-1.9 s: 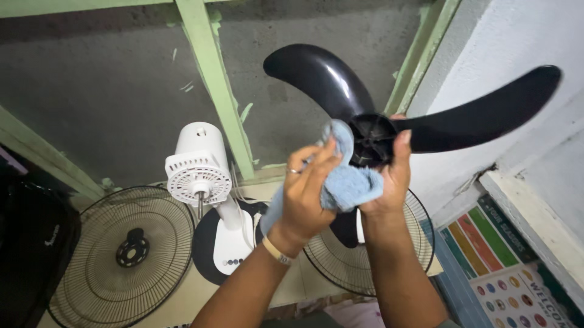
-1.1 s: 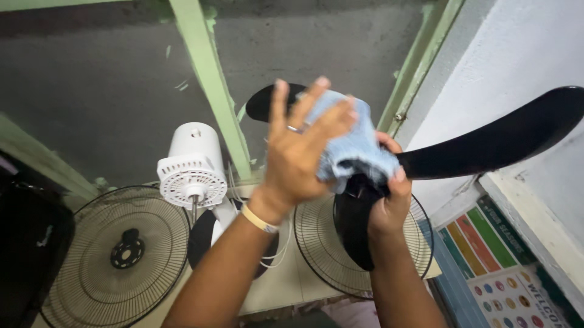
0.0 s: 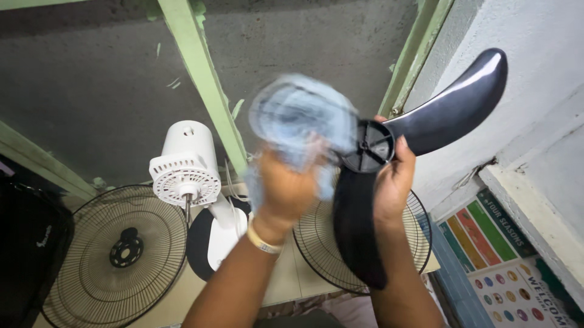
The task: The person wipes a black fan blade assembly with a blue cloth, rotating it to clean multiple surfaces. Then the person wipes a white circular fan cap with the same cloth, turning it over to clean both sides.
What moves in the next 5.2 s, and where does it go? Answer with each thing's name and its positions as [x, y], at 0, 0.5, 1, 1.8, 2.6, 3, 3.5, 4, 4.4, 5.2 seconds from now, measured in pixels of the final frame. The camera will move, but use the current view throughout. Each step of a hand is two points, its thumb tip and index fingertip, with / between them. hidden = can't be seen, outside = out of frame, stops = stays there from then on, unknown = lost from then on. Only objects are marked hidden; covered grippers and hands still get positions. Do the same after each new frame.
black three-blade fan propeller: [368, 146] [363, 151] [370, 156] [361, 141] [355, 142] [342, 157] [347, 181] [344, 189] [366, 182] [362, 194]
light blue cloth: [299, 123] [366, 224] [344, 213] [350, 249] [270, 236] [224, 163] [324, 184] [316, 181] [314, 167] [266, 166]
left hand: [320, 138]/[307, 117] [366, 228]/[379, 208] [344, 209]/[339, 190] [380, 294]/[391, 276] [220, 194]/[239, 205] [222, 153]/[204, 128] [337, 175]/[359, 154] [319, 165]/[353, 155] [325, 167]/[348, 152] [265, 132]/[278, 84]
right hand: [406, 142]/[379, 124] [395, 138]/[352, 146] [409, 146]/[371, 129] [399, 135]/[358, 126] [358, 147]/[365, 120] [364, 148]/[344, 138] [366, 167]/[341, 165] [369, 165]/[344, 156] [395, 154]/[359, 149] [392, 162]/[347, 176]

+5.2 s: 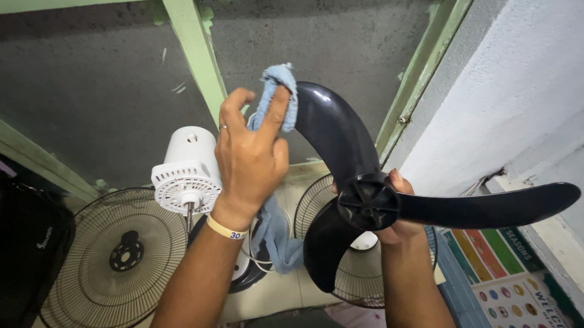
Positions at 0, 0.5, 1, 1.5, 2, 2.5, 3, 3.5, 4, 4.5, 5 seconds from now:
black three-blade fan propeller: [369, 202] [364, 193] [367, 212] [372, 218] [366, 210] [370, 213] [378, 212] [387, 211] [381, 206] [366, 209] [366, 211]
light blue cloth: [272, 173] [324, 142] [316, 181] [283, 188] [311, 234] [288, 186] [353, 192] [328, 227] [354, 182] [334, 192] [320, 228]
left hand: [272, 139]/[285, 91] [325, 157]/[343, 126] [356, 154]/[363, 120] [264, 103]/[262, 108] [391, 180]/[387, 161] [287, 92]/[283, 89] [366, 200]/[369, 184] [341, 191]/[347, 180] [355, 191]/[371, 180] [338, 187]/[343, 176] [334, 184]/[329, 173]
right hand: [399, 171]/[354, 184] [397, 168]/[361, 175] [404, 190]/[356, 186] [411, 198]/[361, 184] [390, 199]/[356, 188] [407, 193]/[355, 189] [407, 203]/[368, 189] [423, 201]/[380, 191] [416, 202]/[372, 175] [397, 209]/[356, 177] [399, 218]/[360, 184]

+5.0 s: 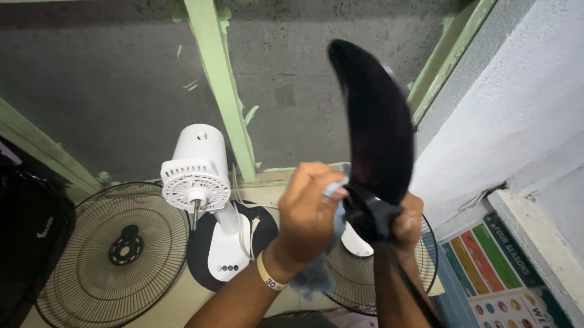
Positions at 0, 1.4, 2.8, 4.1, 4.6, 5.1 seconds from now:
black three-blade fan propeller: [373, 214] [369, 211] [372, 191] [406, 182] [402, 181] [387, 171]
light blue cloth: [330, 228] [341, 193] [292, 239] [286, 242] [281, 242] [274, 238]
left hand: [347, 184]/[341, 173] [358, 197]/[360, 188] [278, 167]/[284, 173] [244, 196]/[262, 183] [233, 194]/[252, 191] [248, 217]/[246, 177]
right hand: [408, 223]/[368, 187] [382, 215]/[354, 183] [416, 181]/[375, 170] [453, 187]/[408, 159] [449, 185]/[404, 158] [430, 171]/[389, 154]

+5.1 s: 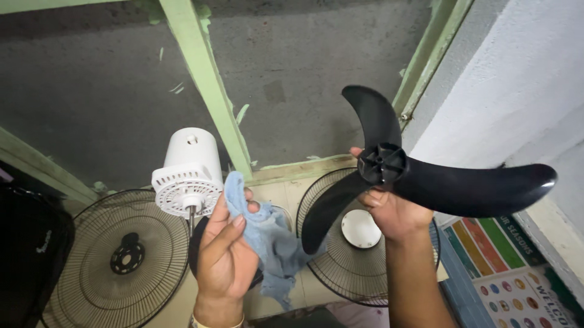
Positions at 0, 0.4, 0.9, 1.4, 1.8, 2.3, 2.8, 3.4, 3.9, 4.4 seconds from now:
black three-blade fan propeller: [382, 165] [374, 165] [353, 184] [361, 185] [361, 190] [350, 198] [355, 196] [352, 201] [386, 188] [378, 193]
light blue cloth: [271, 241] [290, 245] [317, 206] [332, 215] [330, 204] [330, 234] [325, 253] [334, 269] [321, 222] [342, 204]
left hand: [242, 222]/[239, 181] [263, 207]/[271, 180] [329, 210]/[325, 181] [346, 215]/[336, 195] [339, 217]/[338, 198] [340, 222]/[336, 200] [333, 219]/[339, 200] [329, 226]/[330, 205] [316, 212]/[314, 199] [343, 219]/[355, 200]
right hand: [425, 162]/[383, 148] [414, 170]/[379, 150] [384, 178]/[355, 165] [399, 183]/[354, 151] [394, 194]/[358, 154] [373, 207]/[344, 162] [380, 204]/[347, 169] [377, 214]/[350, 168] [426, 198]/[388, 152] [415, 195]/[372, 158]

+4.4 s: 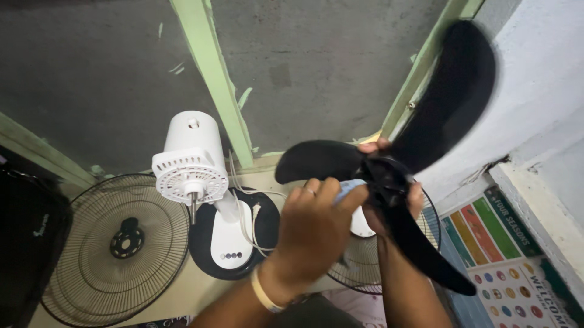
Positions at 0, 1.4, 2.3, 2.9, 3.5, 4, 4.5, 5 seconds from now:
black three-blade fan propeller: [385, 180] [361, 189] [390, 178] [374, 163] [364, 172] [389, 161] [373, 169] [406, 171]
light blue cloth: [349, 191] [337, 249] [358, 198] [341, 217] [342, 195] [344, 191] [351, 193] [376, 198]
left hand: [349, 206]/[363, 188] [344, 211]/[347, 196] [357, 212]/[363, 193] [338, 206]/[344, 188] [343, 212]/[353, 189] [339, 205]/[347, 183] [352, 215]/[358, 189] [375, 216]/[378, 196]
right hand: [425, 184]/[381, 144] [378, 210]/[361, 158] [431, 186]/[388, 141] [410, 161]/[370, 135] [376, 190]/[369, 151] [419, 170]/[385, 136] [393, 190]/[377, 154] [445, 183]/[413, 136]

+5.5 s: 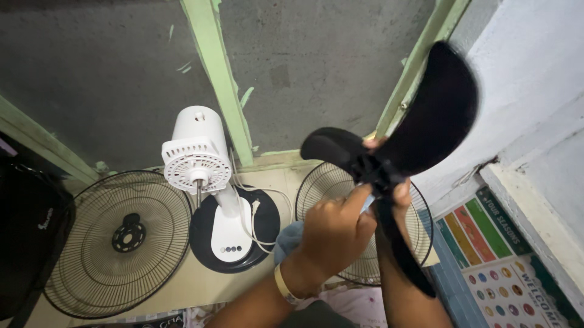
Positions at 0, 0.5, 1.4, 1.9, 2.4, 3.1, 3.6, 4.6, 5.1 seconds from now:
black three-blade fan propeller: [376, 170] [380, 170] [373, 174] [365, 172] [362, 172] [357, 172] [353, 168] [360, 160] [379, 173]
light blue cloth: [292, 239] [344, 246] [290, 239] [343, 238] [336, 234] [335, 190] [337, 239] [338, 177] [338, 202]
left hand: [367, 214]/[371, 189] [359, 213]/[375, 193] [365, 217]/[368, 191] [348, 209]/[364, 190] [332, 204]/[355, 197] [347, 210]/[352, 187] [344, 201]/[354, 194] [350, 199]/[352, 177] [339, 192]/[341, 171]
right hand: [402, 188]/[382, 142] [412, 179]/[382, 141] [402, 181]/[375, 147] [397, 170]/[361, 142] [386, 157]/[359, 149] [390, 178]/[361, 141] [372, 183]/[351, 147] [380, 173]/[357, 146] [411, 182]/[385, 141]

